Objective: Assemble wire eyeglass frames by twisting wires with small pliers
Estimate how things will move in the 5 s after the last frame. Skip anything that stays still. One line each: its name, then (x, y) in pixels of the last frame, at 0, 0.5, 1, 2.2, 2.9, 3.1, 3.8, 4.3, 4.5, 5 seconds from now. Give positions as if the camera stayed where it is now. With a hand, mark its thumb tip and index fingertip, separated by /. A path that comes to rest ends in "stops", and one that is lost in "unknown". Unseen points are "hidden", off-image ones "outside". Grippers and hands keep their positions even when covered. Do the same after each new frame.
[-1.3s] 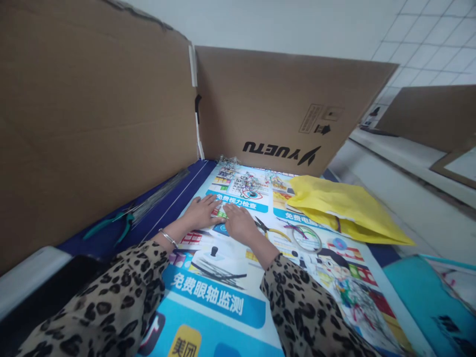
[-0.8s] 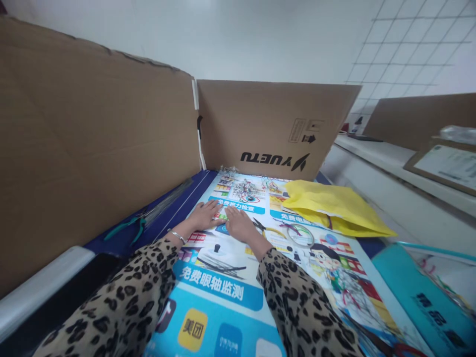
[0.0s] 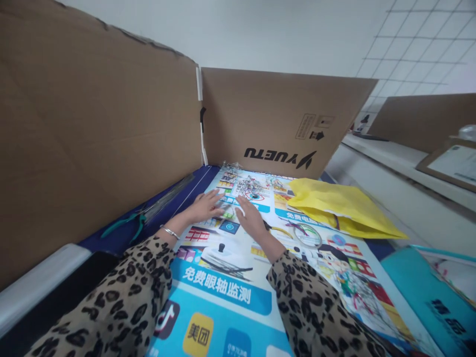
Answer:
thin silver wire: (227, 207) (226, 207) (231, 211) (232, 209) (230, 209) (230, 209) (207, 203) (217, 209) stops
left hand: (223, 211)/(224, 194) (226, 215)/(231, 203) (231, 218)/(230, 205) (231, 216)/(230, 204) (229, 216)/(229, 202) (229, 216)/(229, 201) (207, 191)/(211, 189) (216, 211)/(220, 205) stops
right hand: (237, 209)/(235, 198) (229, 210)/(228, 197) (240, 203)/(235, 198) (241, 211)/(235, 205) (238, 213)/(232, 206) (238, 212)/(231, 206) (236, 209)/(232, 202) (228, 215)/(229, 203) (227, 215)/(228, 204) (227, 208)/(229, 198)

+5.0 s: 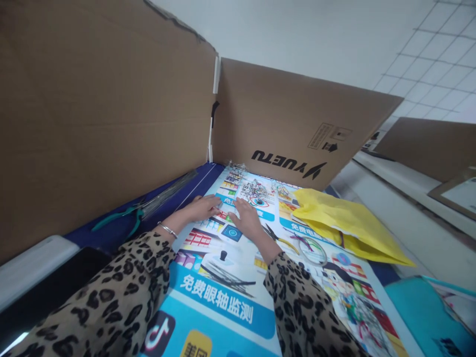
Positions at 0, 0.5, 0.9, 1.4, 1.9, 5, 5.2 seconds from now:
thin silver wire: (222, 210) (217, 209) (208, 203) (199, 214) (200, 215) (209, 237) (210, 236)
left hand: (220, 211)/(224, 204) (218, 212)/(222, 203) (206, 201)/(208, 196) (192, 212)/(196, 211) (195, 211)/(196, 210) (207, 230)/(200, 228) (209, 228)/(200, 229)
right hand: (231, 212)/(233, 202) (220, 203)/(224, 195) (223, 200)/(225, 194) (237, 217)/(233, 206) (222, 216)/(222, 207) (358, 283)/(350, 277) (360, 282)/(355, 281)

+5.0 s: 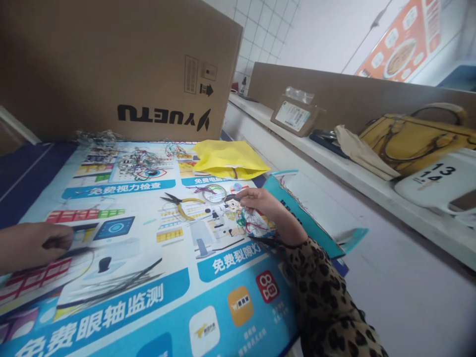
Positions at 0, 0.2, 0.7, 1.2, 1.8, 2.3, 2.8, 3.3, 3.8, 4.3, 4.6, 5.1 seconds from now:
thin silver wire: (83, 254) (82, 253) (82, 254) (82, 254) (83, 252) (83, 252) (83, 249) (98, 237) (115, 223) (132, 205) (135, 206) (133, 213)
left hand: (68, 250)/(52, 255) (68, 246)/(51, 257) (69, 247)/(50, 259) (70, 250)/(51, 260) (74, 244)/(52, 256) (70, 240)/(53, 253) (79, 234)/(68, 245) unknown
right hand: (241, 201)/(238, 198) (241, 199)/(239, 200) (241, 198)/(239, 198) (230, 205)/(226, 205) (225, 198)/(219, 202) (224, 211)/(224, 213) (214, 216)/(216, 217) (212, 208)/(209, 210) (204, 206)/(202, 209) (146, 204)/(146, 205) (143, 204)/(137, 209) (143, 214)/(141, 215)

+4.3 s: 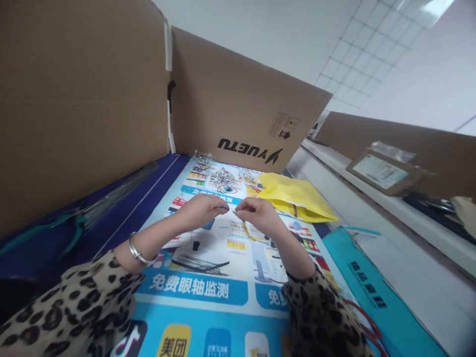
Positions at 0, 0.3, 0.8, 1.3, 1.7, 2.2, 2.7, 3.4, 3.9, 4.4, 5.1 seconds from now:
thin silver wire: (229, 211) (226, 212) (221, 217) (220, 219) (222, 217) (223, 218) (220, 216) (219, 216) (219, 216) (220, 215) (224, 216)
left hand: (225, 210)/(230, 214) (220, 212)/(225, 215) (218, 215)/(221, 219) (214, 218)/(218, 222) (217, 219)/(219, 220) (224, 220)/(220, 220) (219, 216)/(216, 219) (219, 216)/(218, 219) (220, 211)/(219, 212) (222, 212)/(222, 217) (225, 211)/(220, 218)
right hand: (238, 214)/(236, 215) (232, 213)/(226, 215) (225, 220)/(224, 220) (226, 222)/(223, 222) (224, 218)/(226, 218) (226, 214)/(227, 215) (222, 215)/(223, 217) (220, 218)/(223, 219) (220, 216)/(222, 218) (221, 219)/(217, 219) (231, 215)/(229, 217)

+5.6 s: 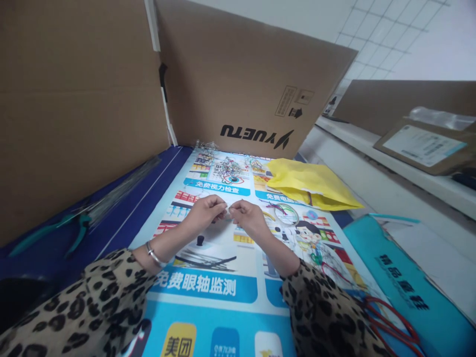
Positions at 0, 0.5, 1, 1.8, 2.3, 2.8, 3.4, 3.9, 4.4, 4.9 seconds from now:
yellow-handled pliers: (255, 212) (255, 212) (255, 212) (259, 209) (267, 202) (284, 195) (227, 243) (229, 256) stops
thin silver wire: (228, 209) (227, 211) (223, 202) (224, 202) (224, 204) (225, 205) (212, 198) (224, 209) (207, 200) (211, 197)
left hand: (229, 205)/(226, 210) (225, 208)/(225, 213) (222, 202)/(221, 206) (219, 197)/(217, 201) (220, 197)/(217, 201) (221, 197)/(218, 202) (207, 190)/(206, 193) (210, 191)/(209, 196) (201, 186)/(202, 190) (194, 182)/(192, 184)
right hand: (231, 210)/(230, 211) (229, 211)/(228, 213) (243, 214)/(245, 208) (263, 217)/(261, 209) (261, 205)/(265, 203) (285, 185)/(278, 191) (220, 247)/(231, 242) (251, 226)/(248, 223) (208, 223)/(204, 221) (230, 206)/(223, 204)

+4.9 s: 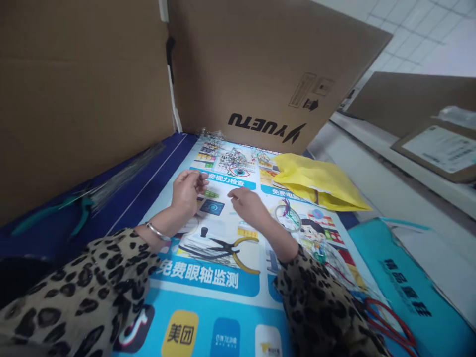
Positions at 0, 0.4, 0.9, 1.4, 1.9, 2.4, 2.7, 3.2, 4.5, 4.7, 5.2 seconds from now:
yellow-handled pliers: (232, 249) (232, 249) (232, 249) (232, 249) (232, 249) (232, 249) (232, 249) (232, 249) (236, 251) (233, 240) (234, 222)
thin silver wire: (216, 188) (218, 185) (216, 183) (210, 183) (192, 182) (186, 185) (197, 178) (192, 176) (196, 175) (203, 173) (220, 183)
left hand: (200, 171)/(198, 174) (194, 167)/(192, 170) (197, 170)/(196, 173) (199, 171)/(197, 174) (185, 162)/(185, 165) (179, 161)/(178, 163) (180, 162)/(179, 163) (184, 164)/(182, 164) (189, 164)/(189, 166) (198, 166)/(196, 169) (215, 176)/(212, 181)
right hand: (236, 199)/(228, 196) (254, 196)/(249, 198) (245, 200)/(240, 199) (289, 209)/(288, 211) (199, 207)/(193, 200) (207, 212)/(201, 213) (278, 209)/(270, 210) (284, 229)/(285, 201) (246, 263)/(237, 244) (244, 256)/(237, 246) (233, 225)/(227, 224)

